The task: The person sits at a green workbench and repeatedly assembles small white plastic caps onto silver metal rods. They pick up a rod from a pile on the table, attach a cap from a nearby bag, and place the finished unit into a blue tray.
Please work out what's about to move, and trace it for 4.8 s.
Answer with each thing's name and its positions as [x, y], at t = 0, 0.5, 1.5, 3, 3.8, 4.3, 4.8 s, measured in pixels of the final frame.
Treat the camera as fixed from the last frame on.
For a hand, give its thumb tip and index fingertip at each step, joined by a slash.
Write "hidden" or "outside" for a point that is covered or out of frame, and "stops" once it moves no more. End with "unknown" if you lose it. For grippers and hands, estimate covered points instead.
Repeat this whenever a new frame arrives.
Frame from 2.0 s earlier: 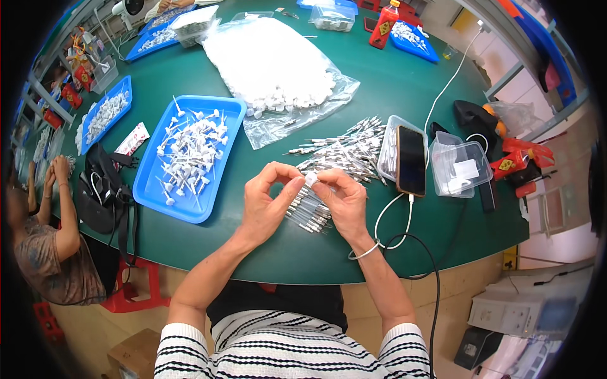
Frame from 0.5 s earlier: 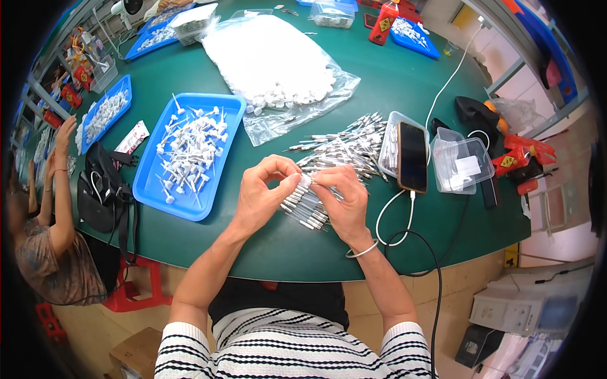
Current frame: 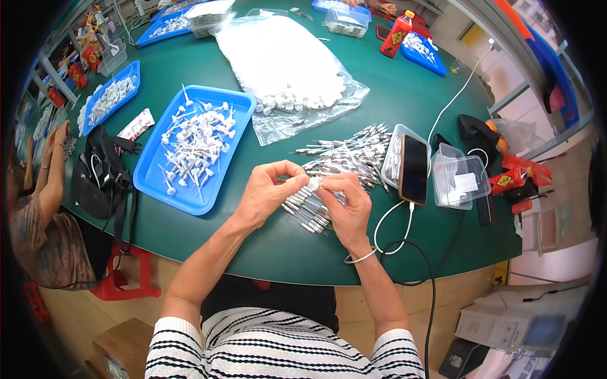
left hand: [305, 180]/[305, 182] [306, 183]/[306, 183] [309, 176]/[309, 182] [293, 141]/[293, 138] [316, 192]/[312, 185] [309, 106]/[304, 104] [302, 162]/[303, 158]
right hand: [317, 192]/[322, 187] [319, 191]/[325, 184] [318, 194]/[323, 188] [347, 174]/[349, 161] [325, 190]/[322, 175] [342, 176]/[349, 173] [341, 173]/[337, 166]

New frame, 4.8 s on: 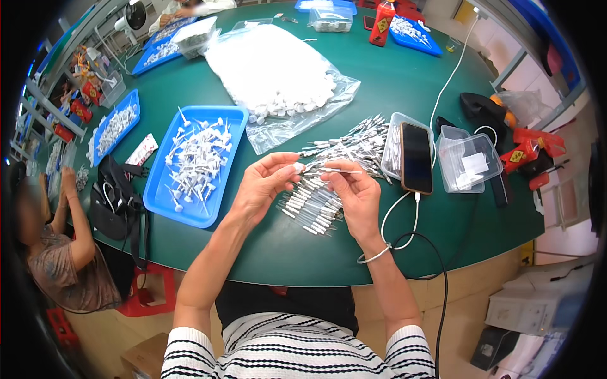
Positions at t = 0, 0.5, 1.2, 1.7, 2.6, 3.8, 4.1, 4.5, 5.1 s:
small white plastic cap: [298, 168] [302, 173] [306, 178] [306, 179] stops
thin silver metal rod: [337, 171] [328, 168] [333, 171] [332, 172] [332, 174] [330, 175] [329, 176] [327, 177] [325, 179]
left hand: [294, 166]/[296, 162] [295, 175]/[299, 172] [297, 176]/[305, 169] [297, 175]/[307, 171] [298, 176]/[308, 173] stops
right hand: [333, 172]/[329, 166] [322, 171]/[317, 167] [322, 174]/[322, 172] [319, 176]/[320, 173] [320, 178]/[323, 175] [318, 179]/[322, 177] [317, 180]/[320, 178] [316, 182]/[321, 178] [314, 183]/[319, 180]

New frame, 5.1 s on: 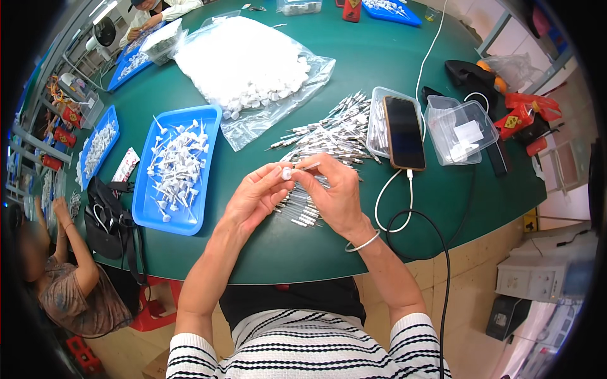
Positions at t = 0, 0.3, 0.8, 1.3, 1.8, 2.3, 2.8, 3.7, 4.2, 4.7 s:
left hand: [277, 167]/[289, 166] [277, 167]/[289, 166] [278, 168]/[289, 165] [279, 168]/[290, 166] [279, 169]/[290, 166] [281, 170]/[292, 166] [291, 176]/[295, 169] stops

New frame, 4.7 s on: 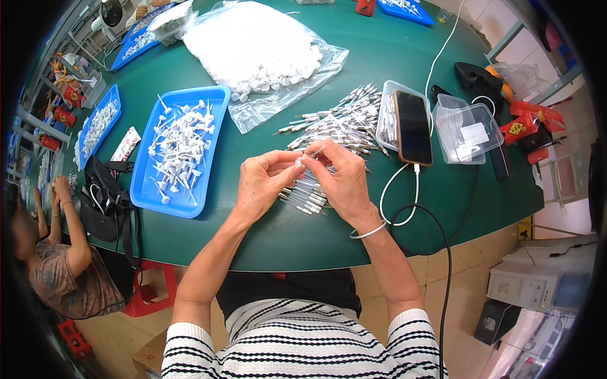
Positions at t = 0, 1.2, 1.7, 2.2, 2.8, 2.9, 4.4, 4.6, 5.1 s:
right hand: [306, 160]/[312, 154] [309, 163]/[312, 159] [308, 164]/[310, 159] [307, 162]/[309, 158] [310, 163]/[309, 162] [310, 163]/[309, 164] [304, 165]/[306, 166] [308, 162]/[306, 163] [309, 164]/[299, 165]

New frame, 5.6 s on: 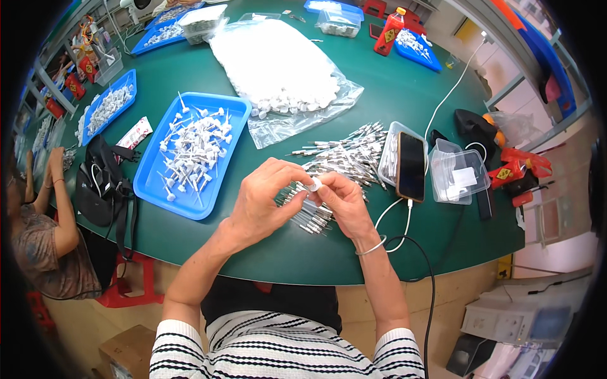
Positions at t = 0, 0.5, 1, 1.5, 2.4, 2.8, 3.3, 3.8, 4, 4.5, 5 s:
small white plastic cap: [315, 184] [305, 187] stops
left hand: [301, 192]/[306, 182] [295, 194]/[298, 188] [292, 192]/[295, 188] [290, 194]/[290, 192] [298, 187]/[295, 180] [297, 186]/[295, 183] [296, 192]/[300, 190] [302, 193]/[300, 187] [302, 194]/[301, 192] [300, 192]/[302, 181] [294, 193]/[299, 192]
right hand: [320, 188]/[312, 187] [311, 194]/[306, 192] stops

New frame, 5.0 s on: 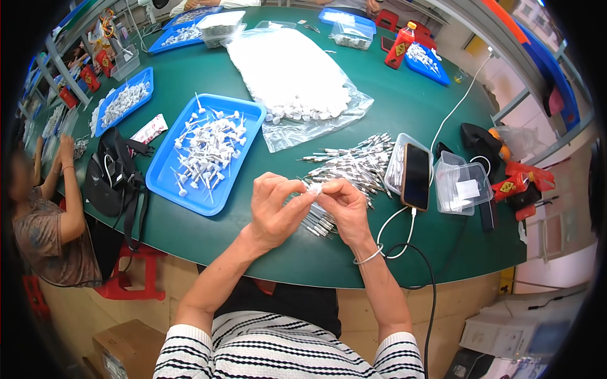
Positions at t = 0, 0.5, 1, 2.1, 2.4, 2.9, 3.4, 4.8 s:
left hand: [305, 194]/[310, 193] [190, 134]/[186, 122] [290, 115]/[291, 116] [303, 171]/[309, 167] [309, 176]/[313, 170] [313, 180]/[314, 177] [308, 177]/[308, 178] [305, 174]/[305, 181]
right hand: [319, 197]/[320, 191] [312, 158]/[311, 155] [340, 143]/[341, 140] [329, 177]/[326, 168] [333, 174]/[332, 168] [326, 179]/[329, 172] [325, 180]/[323, 172] [330, 178]/[328, 177]

